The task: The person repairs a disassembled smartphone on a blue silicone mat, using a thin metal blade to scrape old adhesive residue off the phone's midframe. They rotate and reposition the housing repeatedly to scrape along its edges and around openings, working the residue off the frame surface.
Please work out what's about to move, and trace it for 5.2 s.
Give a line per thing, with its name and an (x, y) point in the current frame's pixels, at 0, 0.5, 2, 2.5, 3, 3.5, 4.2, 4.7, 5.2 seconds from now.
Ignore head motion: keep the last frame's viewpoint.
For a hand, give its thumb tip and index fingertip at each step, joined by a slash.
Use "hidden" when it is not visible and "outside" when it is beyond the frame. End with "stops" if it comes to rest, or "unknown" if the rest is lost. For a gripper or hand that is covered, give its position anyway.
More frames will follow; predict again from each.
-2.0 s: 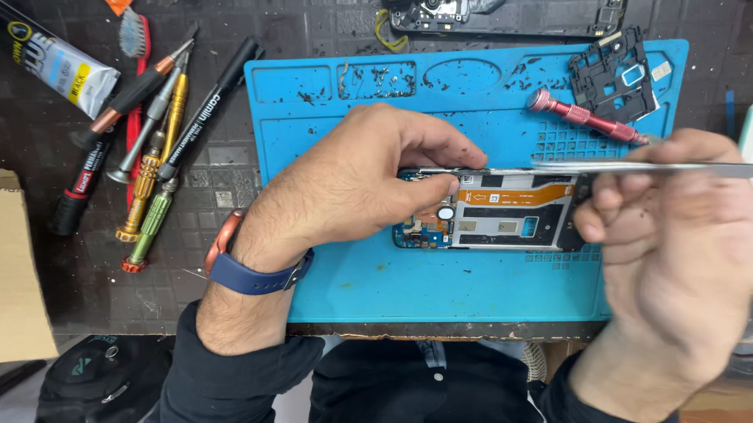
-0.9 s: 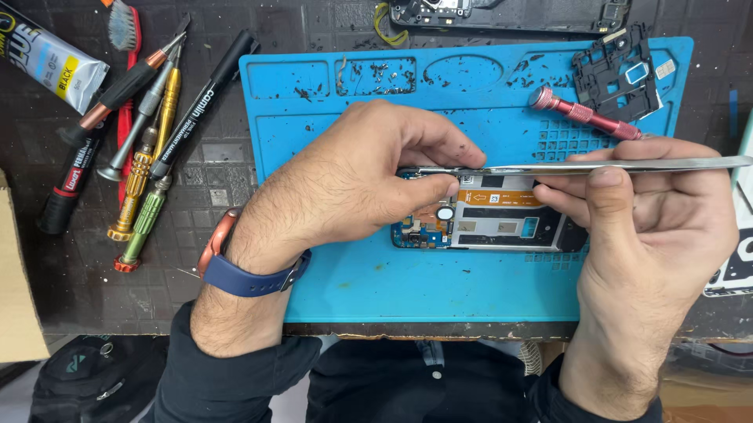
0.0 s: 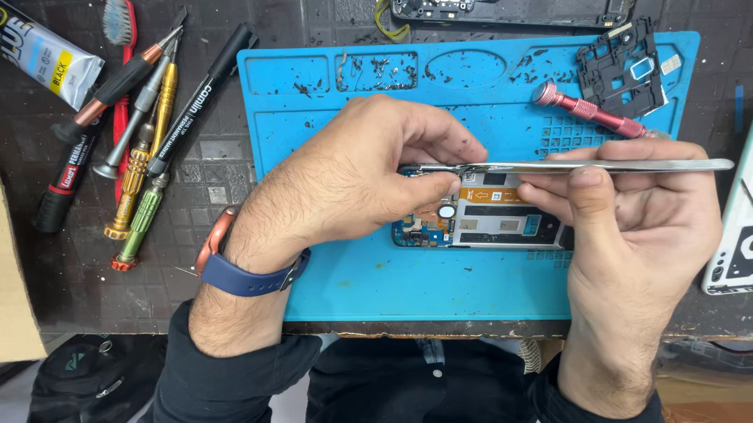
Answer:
long metal tweezers: (602, 166) (616, 164) (533, 218) (521, 245) (521, 228) (518, 182) (541, 173) (536, 174) (515, 187)
left hand: (458, 183)/(478, 154) (457, 183)/(474, 150) (468, 197)/(482, 147) (465, 196)/(477, 143) (464, 197)/(473, 143) (458, 193)/(473, 131) (463, 158)/(466, 133) (461, 171)/(469, 138) (448, 174)/(462, 139)
right hand: (588, 154)/(617, 145) (601, 150)/(624, 149) (544, 248)/(547, 170) (496, 250)/(477, 177) (518, 230)/(515, 166) (505, 186)/(493, 155) (503, 172)/(507, 154) (516, 176)/(500, 153) (506, 188)/(505, 162)

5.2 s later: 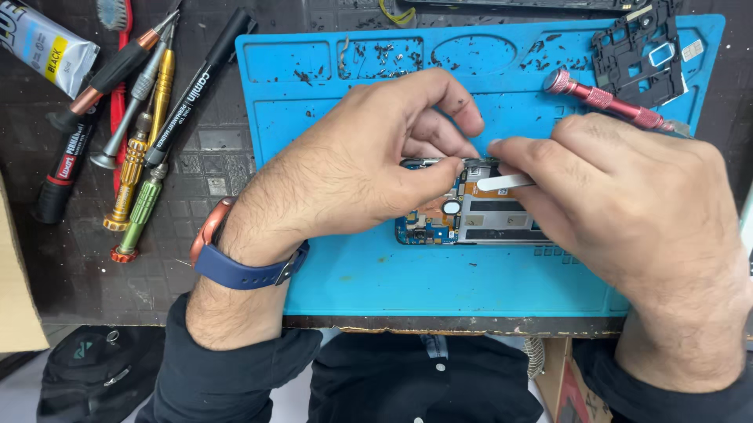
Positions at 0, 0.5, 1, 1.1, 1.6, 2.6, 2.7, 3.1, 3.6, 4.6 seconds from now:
long metal tweezers: (524, 180) (512, 175) (510, 166) (508, 167) (543, 179) (626, 207) (619, 204) (616, 197) (603, 192) (611, 190)
left hand: (454, 167)/(469, 130) (451, 174)/(469, 130) (444, 177)/(466, 137) (456, 179)/(476, 134) (447, 176)/(472, 135) (449, 168)/(469, 135) (452, 170)/(471, 134) (453, 178)/(472, 133) (458, 182)/(475, 133) (469, 185)/(473, 141)
right hand: (514, 181)/(513, 155) (502, 172)/(518, 155) (494, 162)/(512, 147) (489, 168)/(509, 148) (564, 153)/(567, 138) (580, 209)/(606, 210) (578, 201)/(614, 199) (574, 190)/(613, 189) (560, 182)/(597, 183) (582, 181)/(619, 178)

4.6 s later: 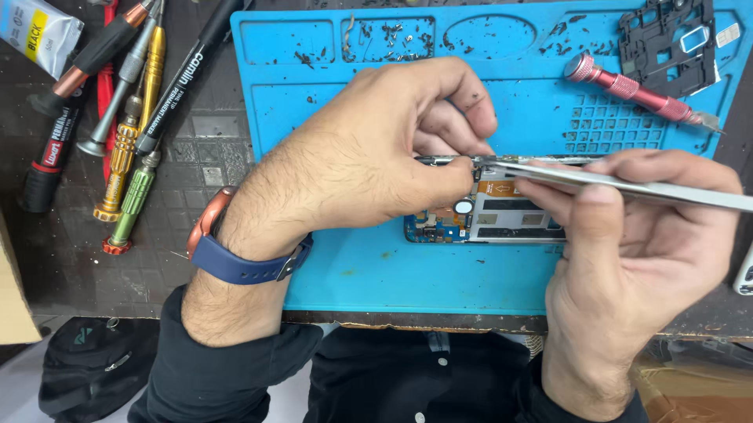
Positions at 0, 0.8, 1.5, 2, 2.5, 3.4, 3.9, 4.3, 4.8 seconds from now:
long metal tweezers: (624, 186) (623, 186) (619, 184) (652, 244) (493, 226) (514, 226) (530, 227) (495, 248) (494, 263)
right hand: (593, 176)/(633, 174) (573, 176)/(618, 171) (570, 170)/(617, 171) (624, 226)/(645, 213) (527, 235)/(496, 168) (559, 218)/(515, 157) (541, 191)/(520, 143) (519, 225)/(496, 162) (528, 220)/(502, 166)

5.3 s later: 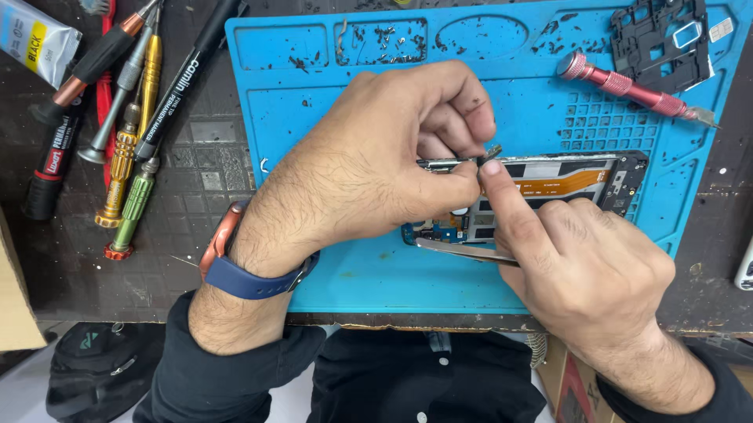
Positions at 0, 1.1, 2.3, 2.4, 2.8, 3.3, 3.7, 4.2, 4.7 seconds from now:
smartphone midframe with orange flex cable: (525, 197) (519, 198) (495, 204) (492, 201) (496, 208) (501, 200) (506, 198) (517, 197) (525, 187)
long metal tweezers: (482, 253) (504, 241) (524, 216) (523, 215) (515, 204) (501, 209) (508, 208) (575, 205) (691, 129)
left hand: (478, 184)/(477, 134) (474, 171)/(484, 141) (471, 173)/(492, 121) (474, 174)/(494, 122) (471, 173)/(489, 125) (471, 176)/(484, 128) (483, 163)/(486, 130) (480, 160)/(488, 124) (504, 151)/(520, 129)
right hand: (516, 217)/(494, 159) (538, 203)/(518, 148) (500, 171)/(519, 152) (496, 166)/(513, 157) (495, 178)/(509, 152) (518, 187)/(505, 157) (534, 192)/(510, 152) (584, 154)/(582, 133) (669, 113)/(665, 96)

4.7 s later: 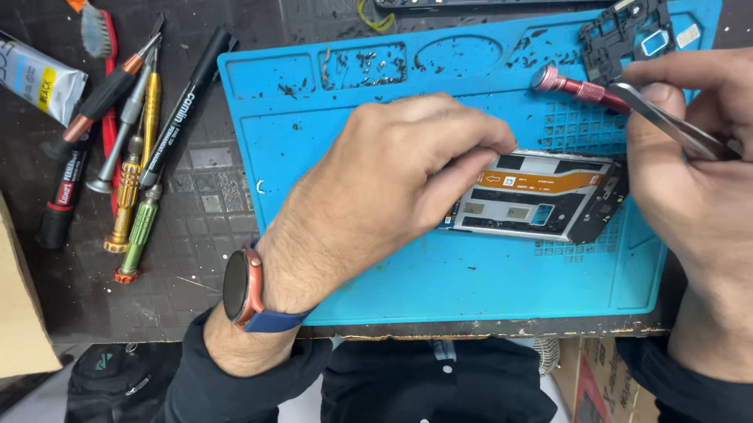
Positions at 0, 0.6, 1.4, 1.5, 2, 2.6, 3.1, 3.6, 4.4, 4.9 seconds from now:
smartphone midframe with orange flex cable: (512, 194) (492, 194) (478, 206) (474, 207) (465, 207) stops
long metal tweezers: (676, 127) (576, 215) (599, 227) (614, 213) (751, 88) (645, 122) (622, 126) (641, 131) (667, 134) (669, 131)
left hand: (490, 160)/(503, 139) (475, 161)/(479, 139) (466, 171)/(464, 157) (450, 172)/(446, 163) (441, 175)/(433, 171) (439, 167)/(421, 167) (437, 171)/(425, 172) stops
right hand: (654, 113)/(649, 97) (570, 203)/(527, 141) (607, 196)/(582, 164) (610, 180)/(588, 153) (724, 110)/(688, 102) (592, 130)/(634, 111) (537, 138)/(580, 113) (564, 140)/(628, 119) (619, 137)/(647, 116) (594, 147)/(640, 116)

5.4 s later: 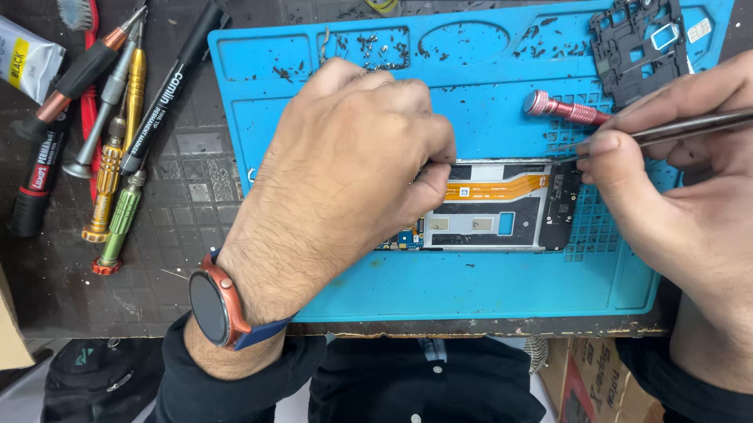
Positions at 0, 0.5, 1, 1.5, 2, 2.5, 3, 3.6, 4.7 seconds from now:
smartphone midframe with orange flex cable: (464, 204) (466, 205) (467, 204) (467, 202) (465, 203) (466, 202) (467, 201) (472, 199) (561, 108)
long metal tweezers: (668, 132) (653, 134) (638, 133) (623, 141) (613, 153) (641, 184) (641, 239) (527, 183) hidden
left hand: (437, 165)/(424, 165) (441, 169)/(426, 167) (441, 163)/(428, 163) (447, 166)/(429, 164) (443, 164)/(429, 164) (443, 167)/(428, 164) (447, 161)/(437, 155) (455, 125)/(446, 101) (496, 78)/(502, 47)
right hand: (600, 136)/(645, 111) (580, 142)/(638, 110) (536, 146)/(563, 140) (518, 149)/(567, 138) (501, 158)/(556, 150) (549, 165)/(606, 151) (542, 222)/(571, 166) (513, 249)/(536, 151) (617, 196)/(667, 89)

